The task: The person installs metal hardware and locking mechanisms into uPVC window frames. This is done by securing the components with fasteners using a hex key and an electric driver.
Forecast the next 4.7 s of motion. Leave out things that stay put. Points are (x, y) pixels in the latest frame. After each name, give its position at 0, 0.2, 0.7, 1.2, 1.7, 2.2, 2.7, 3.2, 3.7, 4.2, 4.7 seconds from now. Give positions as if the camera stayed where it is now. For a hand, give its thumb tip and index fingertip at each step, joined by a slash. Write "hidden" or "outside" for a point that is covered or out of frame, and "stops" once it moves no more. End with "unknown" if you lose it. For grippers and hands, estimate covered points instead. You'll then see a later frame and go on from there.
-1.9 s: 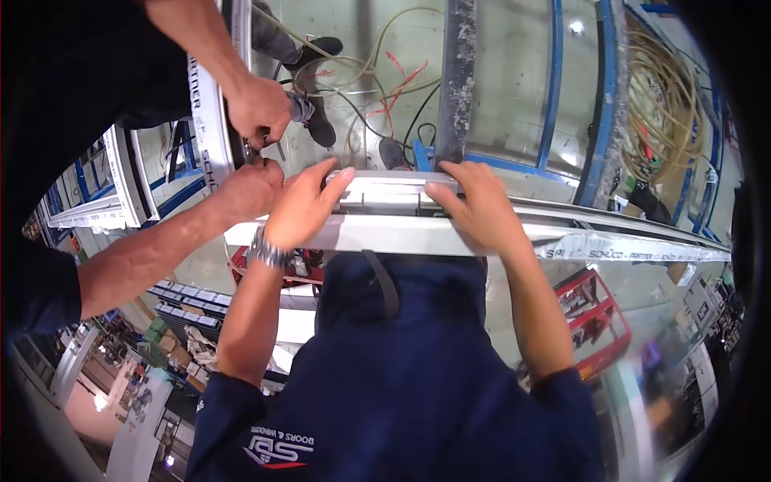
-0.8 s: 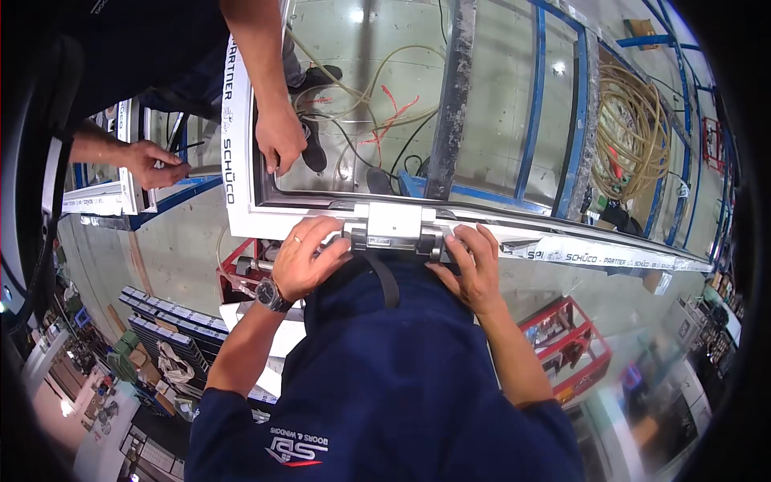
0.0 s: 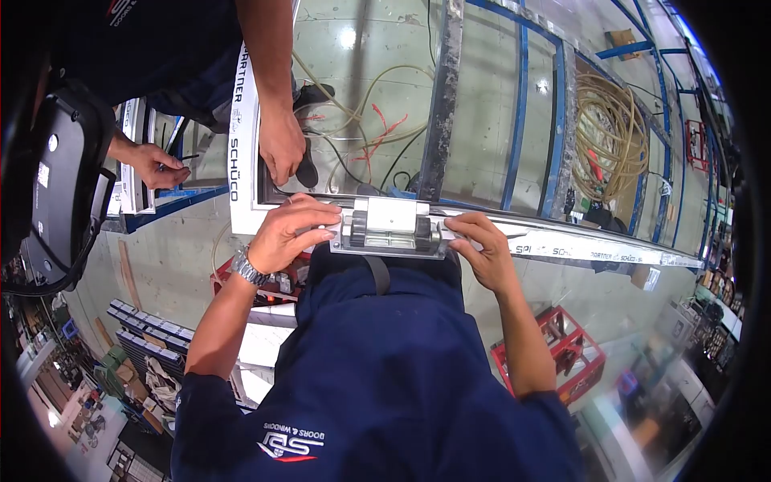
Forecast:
left hand: (328, 234)/(336, 220) (327, 227)/(335, 213) (335, 246)/(336, 222) (365, 241)/(362, 193) (362, 247)/(362, 189) (340, 254)/(334, 214) (352, 251)/(345, 196) (366, 253)/(366, 189) (345, 263)/(342, 202) (362, 253)/(373, 187) (343, 250)/(341, 214)
right hand: (451, 242)/(449, 226) (452, 236)/(449, 218) (439, 263)/(444, 236) (436, 263)/(449, 226) (438, 259)/(445, 225) (440, 257)/(440, 221) (439, 260)/(441, 223) (442, 232)/(445, 196) (445, 228)/(441, 195) (420, 255)/(427, 197) (430, 255)/(440, 225)

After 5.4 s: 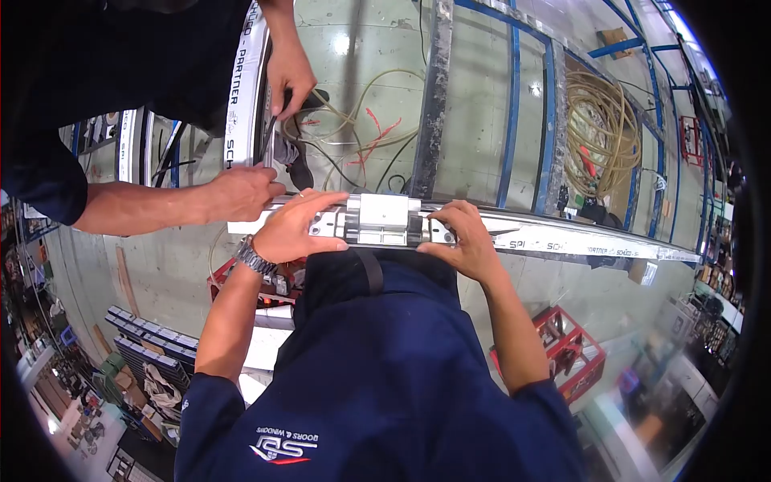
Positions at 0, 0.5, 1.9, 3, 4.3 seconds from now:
silver metal hinge assembly: (383, 218) (384, 219) (375, 187) (368, 215) (385, 215)
left hand: (343, 247)/(343, 201) (339, 247)/(358, 191) (367, 193)/(356, 177) (350, 227)/(344, 189) (355, 187)/(356, 186)
right hand: (421, 249)/(434, 216) (419, 251)/(431, 216) (386, 203)/(408, 189) (394, 233)/(403, 206) (468, 214)/(469, 189)

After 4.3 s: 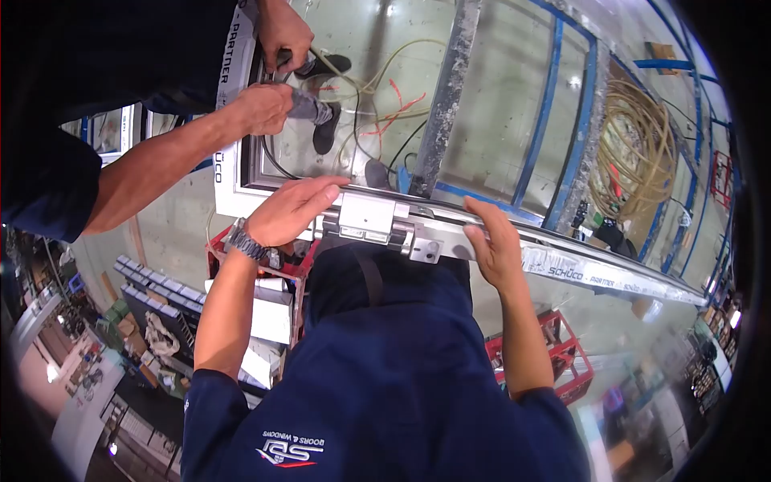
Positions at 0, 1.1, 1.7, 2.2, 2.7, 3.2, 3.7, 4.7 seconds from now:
silver metal hinge assembly: (367, 219) (370, 209) (368, 207) (367, 200) (370, 225) (367, 216) (369, 217) (357, 216)
left hand: (334, 188)/(343, 181) (336, 174)/(329, 178) (333, 174)/(329, 186) (331, 179)/(270, 172) (303, 181)/(263, 190) (287, 197)/(270, 183) (313, 191)/(314, 185) (259, 303)/(246, 298)
right hand: (462, 229)/(469, 200) (421, 225)/(406, 197) (420, 223)/(403, 197) (420, 222)/(406, 199) (420, 220)/(405, 200) (419, 209)/(404, 196) (403, 217)/(401, 202) (424, 230)/(421, 185)

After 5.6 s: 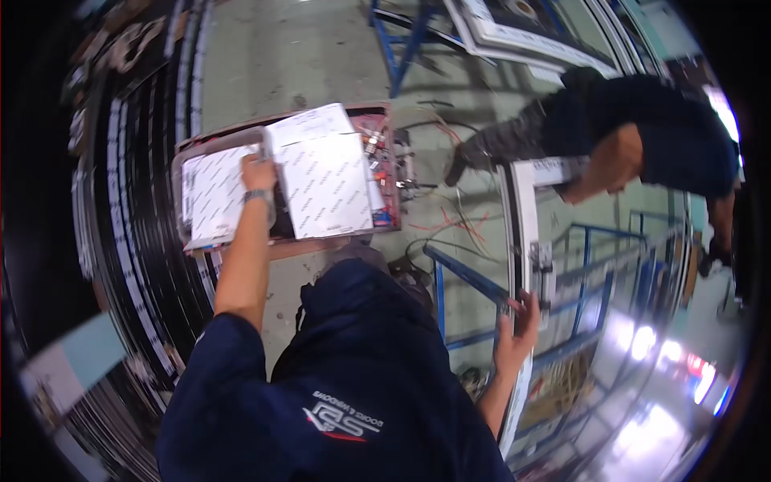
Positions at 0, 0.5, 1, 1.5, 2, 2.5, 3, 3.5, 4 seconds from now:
white patterned cardboard box: (224, 193) (224, 193) (224, 193) (224, 193) (224, 193) (224, 193) (230, 190) (266, 187) (341, 184)
thin white pen-like tool: hidden hidden (457, 339) (458, 339) (371, 322) (360, 266) (374, 210) (307, 175) (372, 165)
long metal hex key: hidden hidden hidden hidden hidden hidden hidden (191, 199) (223, 199)
left hand: (269, 161)/(256, 155) (399, 242)/(397, 248) (450, 331)/(449, 327) (256, 265)/(257, 257) (220, 219)/(229, 218) (207, 250)/(212, 251) (208, 206)/(214, 204) (227, 212)/(230, 186) (242, 205)/(242, 203)
right hand: (503, 317)/(532, 292) (469, 330)/(496, 313) (461, 355)/(463, 346) (461, 345)/(464, 338) (369, 327)/(375, 322) (364, 288)/(368, 282) (368, 218)/(362, 238) (313, 176)/(321, 173) (365, 188)/(373, 181)

